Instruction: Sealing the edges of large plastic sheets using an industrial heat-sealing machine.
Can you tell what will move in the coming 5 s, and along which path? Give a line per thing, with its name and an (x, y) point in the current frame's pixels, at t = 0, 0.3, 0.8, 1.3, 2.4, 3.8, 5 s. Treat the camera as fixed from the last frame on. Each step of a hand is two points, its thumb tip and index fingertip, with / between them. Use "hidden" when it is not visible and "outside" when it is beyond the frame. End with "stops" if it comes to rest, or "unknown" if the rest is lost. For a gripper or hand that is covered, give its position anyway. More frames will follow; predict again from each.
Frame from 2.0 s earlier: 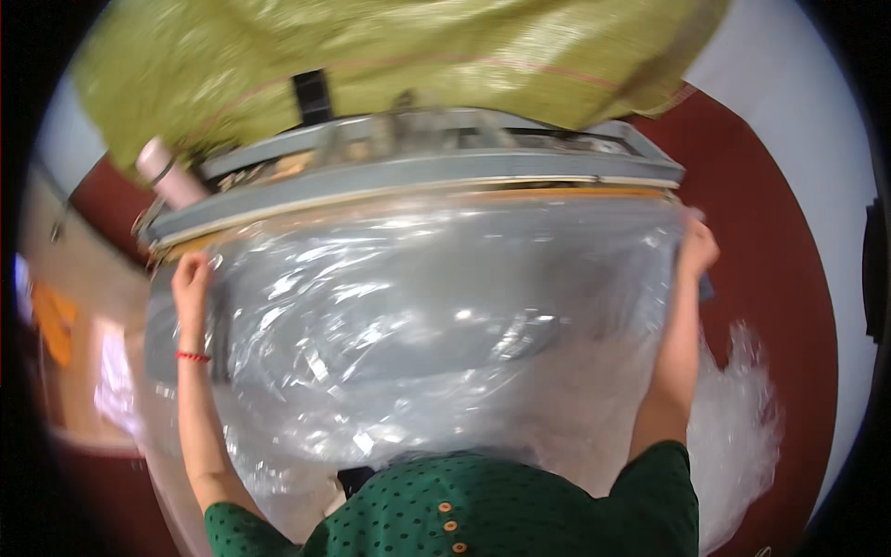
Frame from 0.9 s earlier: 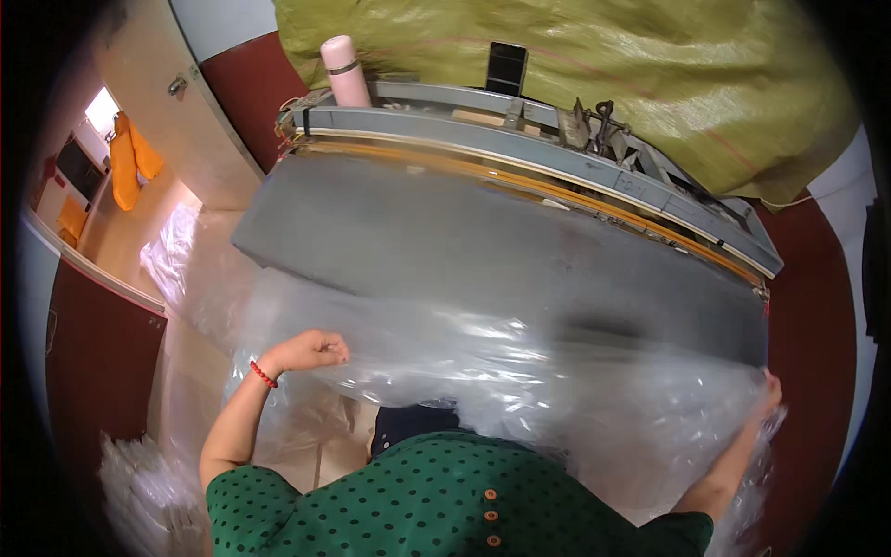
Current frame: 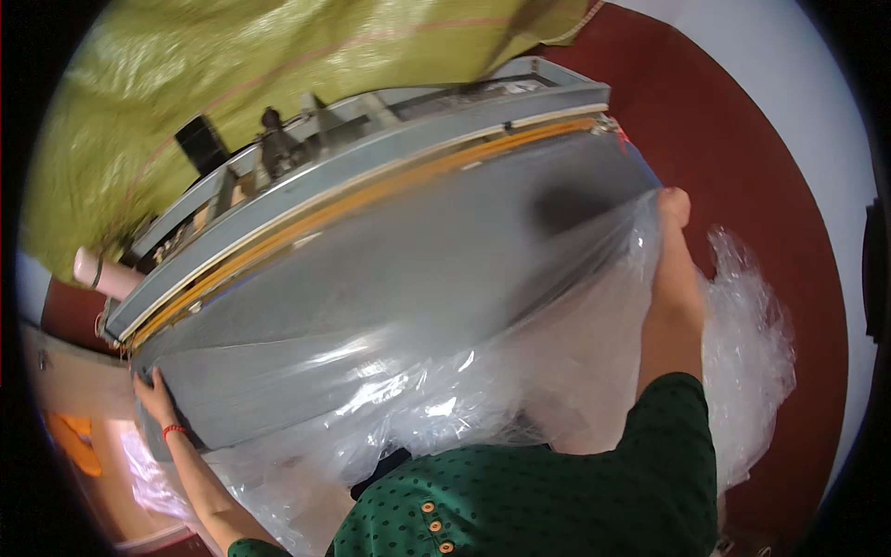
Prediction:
large clear plastic sheet: (439, 369) (463, 347) (454, 338) (448, 407) (337, 434) (399, 361) (363, 346)
left hand: (153, 371)/(136, 370) (195, 315)/(188, 300) (582, 376)/(588, 355) (309, 519)/(286, 494) (101, 466)/(101, 462) (207, 326)/(203, 327) (146, 340)/(148, 341)
right hand: (664, 192)/(668, 193) (651, 177)/(657, 179) (652, 179)/(656, 182) (662, 176)/(664, 182) (650, 173)/(656, 175) (701, 194)/(705, 194) (583, 109)/(591, 107)

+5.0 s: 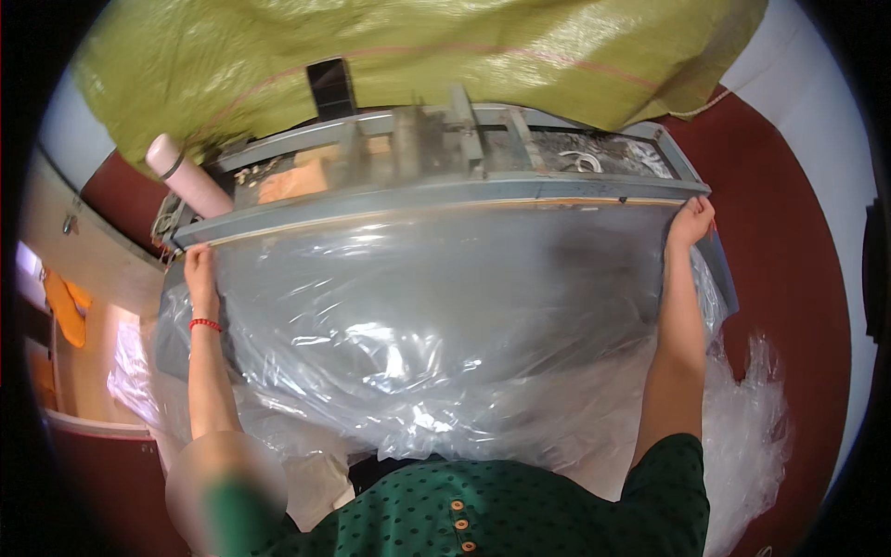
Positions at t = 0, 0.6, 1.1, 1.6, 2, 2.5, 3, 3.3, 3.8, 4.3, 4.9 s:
large clear plastic sheet: (445, 341) (365, 397) (453, 407) (488, 389) (524, 378) (497, 369) (523, 389) (499, 388) (498, 402) (515, 396) (506, 360)
left hand: (205, 248)/(206, 249) (181, 382)/(180, 376) (220, 413)/(223, 413) (209, 297)/(199, 284) (204, 267)/(197, 253) (628, 392)/(630, 361) (545, 354)/(557, 347) (488, 436)/(487, 449) (534, 389)/(529, 361) (519, 338)/(516, 319) (320, 228)/(328, 236)
right hand: (694, 198)/(701, 197) (350, 279)/(358, 278) (749, 305)/(749, 304) (723, 281)/(727, 284) (727, 276)/(728, 279) (725, 281)/(730, 280) (725, 279)/(728, 282) (728, 278)/(732, 282) (728, 279)/(731, 284) (761, 310)/(759, 312) (674, 224)/(675, 227)

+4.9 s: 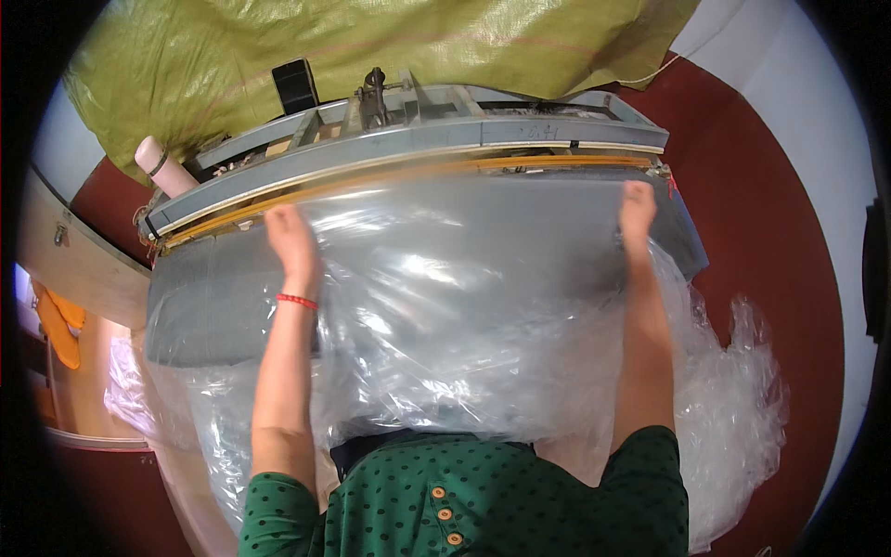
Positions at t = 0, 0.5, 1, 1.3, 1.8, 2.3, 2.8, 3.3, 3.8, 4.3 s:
large clear plastic sheet: (466, 320) (436, 300) (437, 313) (441, 329) (382, 371) (374, 370) (325, 354) (362, 348) (486, 331) (495, 352)
left hand: (287, 207)/(294, 214) (253, 213)/(253, 215) (267, 218)/(271, 224) (342, 218)/(343, 238) (322, 263)/(314, 264) (300, 364)/(308, 363) (82, 314)/(75, 312) (161, 327)/(152, 329) (533, 338)/(544, 315) (517, 492)/(551, 495)
right hand: (630, 183)/(632, 187) (583, 160)/(588, 165) (588, 173)/(596, 172) (673, 203)/(686, 199) (349, 260)/(345, 254) (393, 207)/(388, 212) (681, 215)/(680, 219) (689, 229)/(692, 237) (676, 222)/(679, 229) (676, 220)/(678, 227)

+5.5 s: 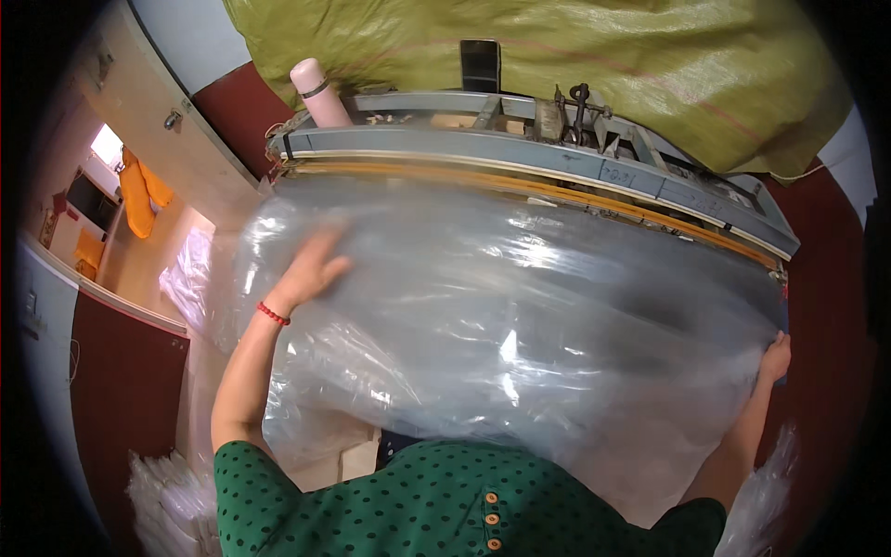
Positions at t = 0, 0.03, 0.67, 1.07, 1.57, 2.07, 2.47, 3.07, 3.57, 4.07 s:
large clear plastic sheet: (501, 341) (500, 339) (500, 337) (494, 334) (499, 346) (559, 327) (555, 313) (544, 315) (469, 313) (512, 361)
left hand: (319, 260)/(316, 234) (329, 263)/(321, 235) (351, 218)/(343, 215) (358, 200)/(351, 201) (361, 217)/(357, 201) (313, 165)/(315, 178) (320, 164)/(321, 174) (308, 171)/(312, 174) (265, 198)/(267, 196) (327, 311)/(326, 285)
right hand: (782, 331)/(781, 337) (783, 330)/(782, 336) (783, 335)/(783, 340) (786, 338)/(785, 341) (804, 368)/(800, 363) (804, 300)/(799, 298) (767, 261)/(766, 267) (775, 265)/(775, 266) (585, 225)/(591, 224) (759, 333)/(760, 339)

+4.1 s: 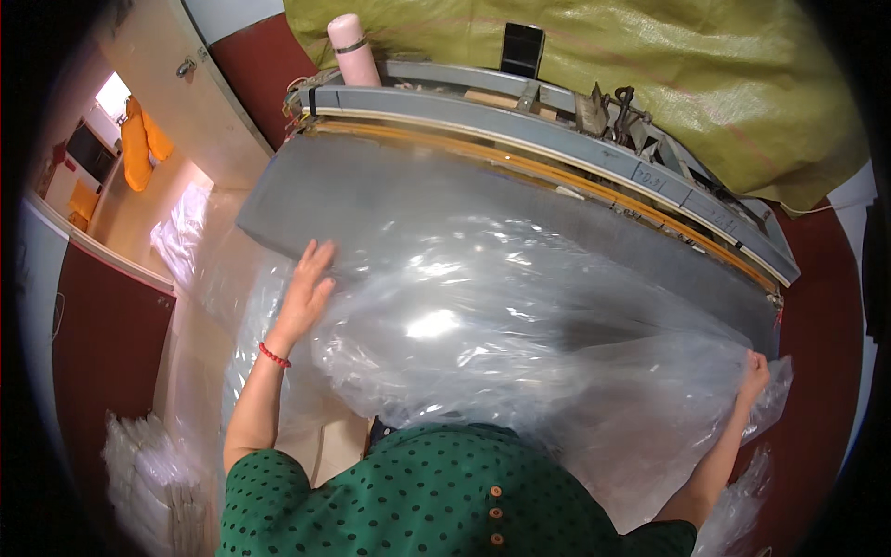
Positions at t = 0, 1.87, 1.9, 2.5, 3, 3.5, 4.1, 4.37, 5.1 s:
large clear plastic sheet: (508, 348) (522, 333) (523, 333) (553, 319) (548, 310) (540, 314) (509, 371) (511, 381) (484, 322)
left hand: (333, 280)/(335, 252) (433, 172)/(427, 164) (432, 171)/(426, 164) (378, 132)/(375, 140) (360, 132)/(357, 134) (377, 161)/(367, 164) (510, 277)/(499, 273) (524, 309)/(514, 293) (205, 194)/(198, 191)
right hand: (751, 349)/(750, 354) (760, 357)/(757, 362) (759, 356)/(757, 361) (751, 285)/(748, 289) (752, 273)/(752, 278) (756, 326)/(753, 336) (692, 317)/(696, 310) (550, 259)/(542, 244) (786, 309)/(779, 311)

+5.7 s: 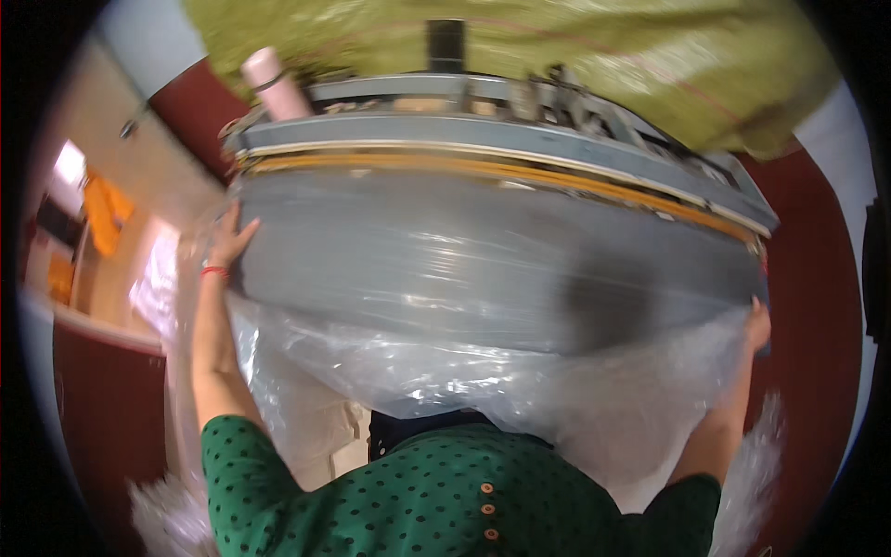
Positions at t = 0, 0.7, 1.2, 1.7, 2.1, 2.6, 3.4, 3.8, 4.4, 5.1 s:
large clear plastic sheet: (480, 334) (563, 370) (565, 374) (520, 362) (501, 362) (475, 346) (473, 307) (470, 312) (467, 317) (512, 310)
left hand: (270, 216)/(251, 193) (602, 470)/(629, 454) (552, 394)/(555, 387) (307, 329)/(313, 316) (460, 404)/(468, 372) (151, 235)/(152, 226) (272, 259)/(292, 231) (316, 241)/(325, 214) (323, 205)/(319, 209) (340, 181)/(339, 178)
right hand: (761, 311)/(761, 317) (756, 302)/(754, 315) (755, 302)/(754, 314) (757, 304)/(756, 313) (757, 298)/(757, 307) (756, 299)/(756, 309) (759, 307)/(758, 316) (760, 306)/(758, 315) (764, 308)/(762, 314) (795, 320)/(786, 320)

